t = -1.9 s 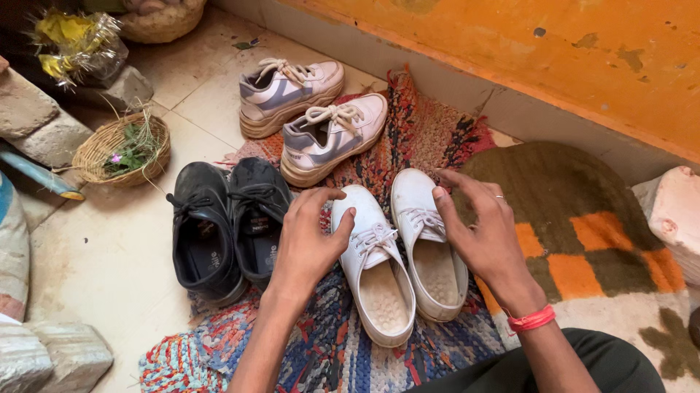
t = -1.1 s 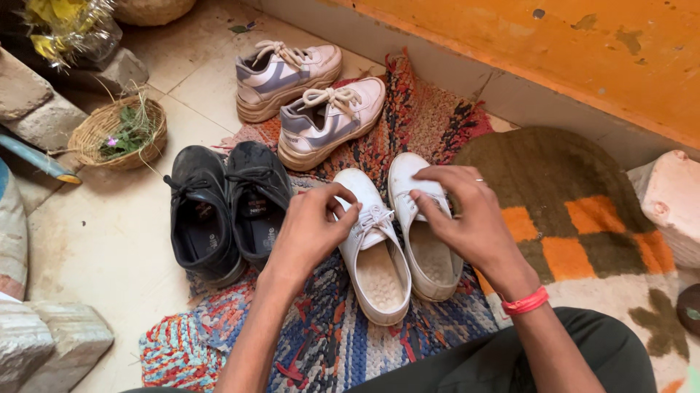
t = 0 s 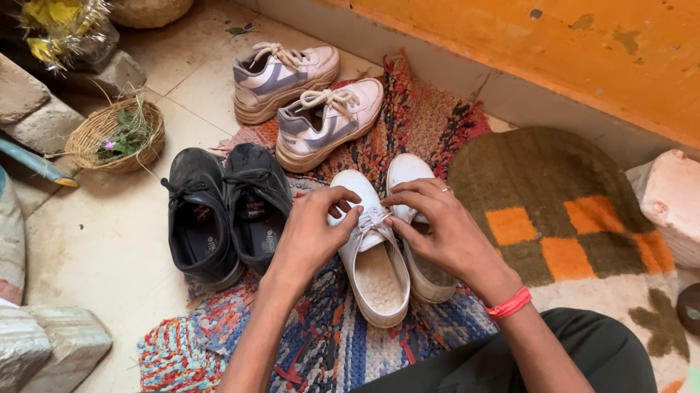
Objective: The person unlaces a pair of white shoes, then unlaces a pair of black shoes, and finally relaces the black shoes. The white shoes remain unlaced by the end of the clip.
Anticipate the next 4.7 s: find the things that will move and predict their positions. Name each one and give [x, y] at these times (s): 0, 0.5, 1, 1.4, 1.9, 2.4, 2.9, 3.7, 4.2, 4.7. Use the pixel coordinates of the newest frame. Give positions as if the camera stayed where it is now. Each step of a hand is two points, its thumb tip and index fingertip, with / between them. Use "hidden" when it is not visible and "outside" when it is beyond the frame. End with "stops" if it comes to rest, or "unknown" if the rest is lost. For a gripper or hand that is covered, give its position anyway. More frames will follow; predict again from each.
left hand: [358, 209]/[355, 201] [368, 217]/[364, 209] [364, 220]/[364, 210] [368, 221]/[370, 209] [367, 220]/[365, 210] [362, 222]/[359, 212] [364, 221]/[359, 214] [362, 225]/[354, 221] [365, 222]/[366, 221] [370, 232]/[375, 217]
right hand: [388, 223]/[388, 202] [390, 222]/[388, 211] [393, 215]/[393, 203] [393, 224]/[392, 202] [412, 209]/[405, 198] [375, 225]/[381, 216] [382, 231]/[388, 215] [386, 227]/[385, 220] [385, 237]/[378, 208] [407, 203]/[404, 187]

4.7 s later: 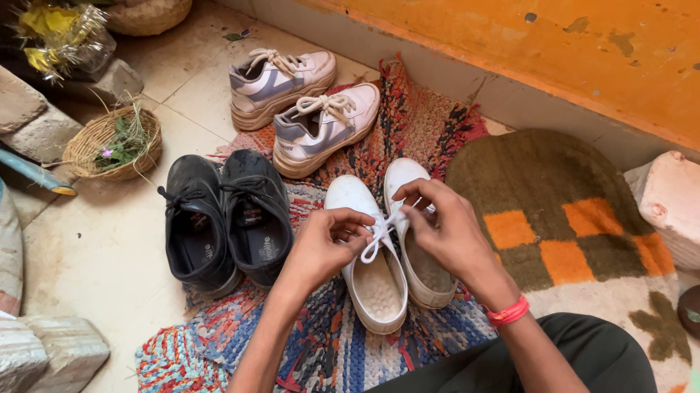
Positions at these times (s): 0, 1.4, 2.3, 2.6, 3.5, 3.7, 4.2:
white shoelace: [380, 231] [371, 226] [366, 222] [367, 220] [362, 225] [356, 225] [337, 232]
left hand: [368, 239]/[373, 224] [365, 234]/[360, 218] [334, 221]/[327, 215] [271, 194]/[262, 200] [355, 221]/[345, 208] [330, 215]/[328, 202] [301, 202]/[260, 170]
right hand: [405, 210]/[401, 194] [387, 246]/[392, 228] [432, 220]/[425, 214] [484, 185]/[483, 184] [376, 239]/[378, 229] [364, 252]/[373, 235] [426, 192]/[450, 152]

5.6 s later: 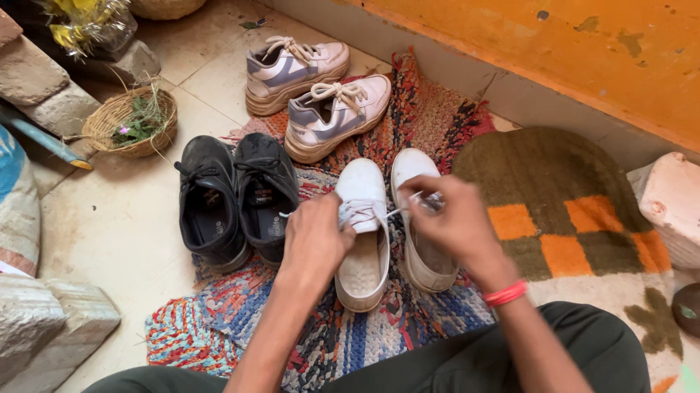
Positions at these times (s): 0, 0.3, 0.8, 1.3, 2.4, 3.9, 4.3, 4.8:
white canvas shoe: [362, 234] [354, 220] stops
white shoelace: [424, 201] [429, 199] [434, 193] [444, 192] [435, 194] stops
left hand: [348, 228]/[336, 213] [425, 218]/[414, 196] [427, 197]/[425, 187] [429, 201]/[430, 192] [428, 205]/[428, 194] [430, 209]/[430, 197] [430, 205]/[425, 194] [430, 203]/[423, 192]
right hand: [408, 200]/[404, 185] [439, 207]/[444, 190] [447, 195]/[444, 183] [470, 195]/[452, 180] [448, 199]/[449, 188] [439, 207]/[449, 196] [440, 198]/[447, 193] [440, 201]/[445, 193]

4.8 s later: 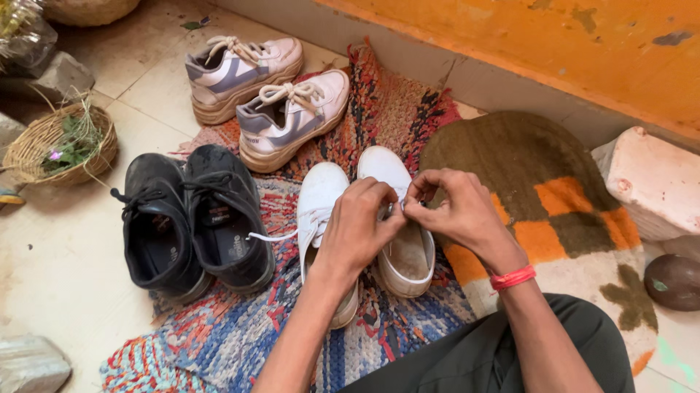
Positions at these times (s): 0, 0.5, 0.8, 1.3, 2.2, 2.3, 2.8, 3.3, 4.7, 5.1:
left hand: [399, 210]/[391, 198] [399, 206]/[391, 200] [398, 204]/[393, 195] [401, 205]/[391, 194] [399, 210]/[394, 205] [401, 213]/[395, 202] [385, 186]/[391, 193] [386, 181]/[385, 181] [392, 207]/[388, 194] [396, 216]/[399, 202]
right hand: [409, 207]/[413, 197] [411, 201]/[413, 190] [406, 205]/[408, 191] [412, 203]/[414, 191] [410, 206]/[415, 194] [412, 202]/[416, 193] [415, 198]/[419, 195] [418, 198]/[413, 188] [425, 200]/[435, 174] [417, 213]/[415, 205]

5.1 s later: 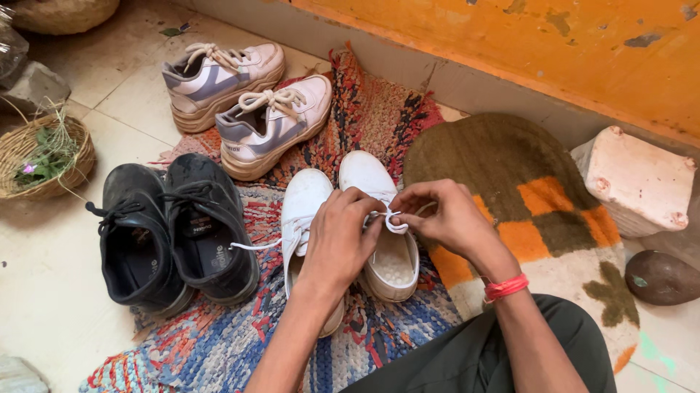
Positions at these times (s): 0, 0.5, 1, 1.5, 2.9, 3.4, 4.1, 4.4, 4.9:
white canvas shoe: [303, 240] [303, 240] [303, 240] [303, 240] [313, 253] [315, 251] [318, 256] [320, 252] [312, 256]
white canvas shoe: [381, 226] [381, 226] [381, 226] [381, 226] [376, 226] [455, 194] [447, 199] stops
white shoelace: [293, 231] [293, 231] [293, 231] [293, 231] [293, 231] [293, 231] [309, 235] [312, 224] [301, 214]
white shoelace: [392, 218] [391, 200] [380, 200] [378, 206] [435, 179] stops
left hand: [378, 222]/[381, 208] [330, 204]/[345, 193] [334, 196]/[317, 171] [378, 216]/[367, 210] [339, 260]/[307, 199] [302, 249]/[290, 220] [301, 223]/[295, 223] [312, 246]/[291, 216] [314, 222]/[312, 188]
right hand: [400, 218]/[398, 210] [431, 199]/[417, 186] [444, 166]/[451, 150] [392, 211]/[396, 202] [404, 223]/[394, 189] [487, 184]/[486, 161] [329, 229]/[332, 221] [334, 204]/[335, 201] [320, 210]/[313, 172]

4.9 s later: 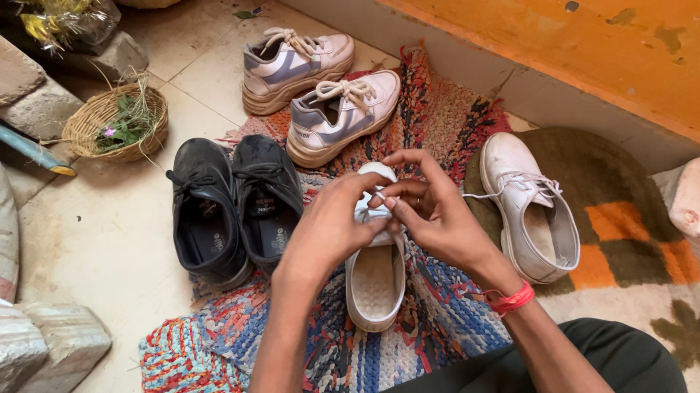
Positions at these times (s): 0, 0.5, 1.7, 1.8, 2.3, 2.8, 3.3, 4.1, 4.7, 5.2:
white shoelace: [375, 204] [374, 217] [367, 223] [369, 224] [378, 213] [381, 171] [381, 178] [402, 205] [383, 193] [425, 166]
left hand: [381, 213]/[381, 179] [348, 196]/[355, 187] [364, 218]/[355, 197] [367, 223]/[353, 202] [371, 221]/[368, 200] [389, 158]/[400, 140] [389, 169]/[397, 142] [386, 194]/[400, 172] [402, 183]/[411, 161] [392, 192]/[406, 154]
right hand: [389, 203]/[386, 164] [399, 205]/[394, 198] [387, 220]/[387, 208] [386, 222]/[387, 213] [412, 180]/[407, 179] [413, 173]/[411, 151] [425, 175]/[407, 164] [457, 175]/[475, 106] [395, 210]/[392, 192] [482, 131]/[476, 114]

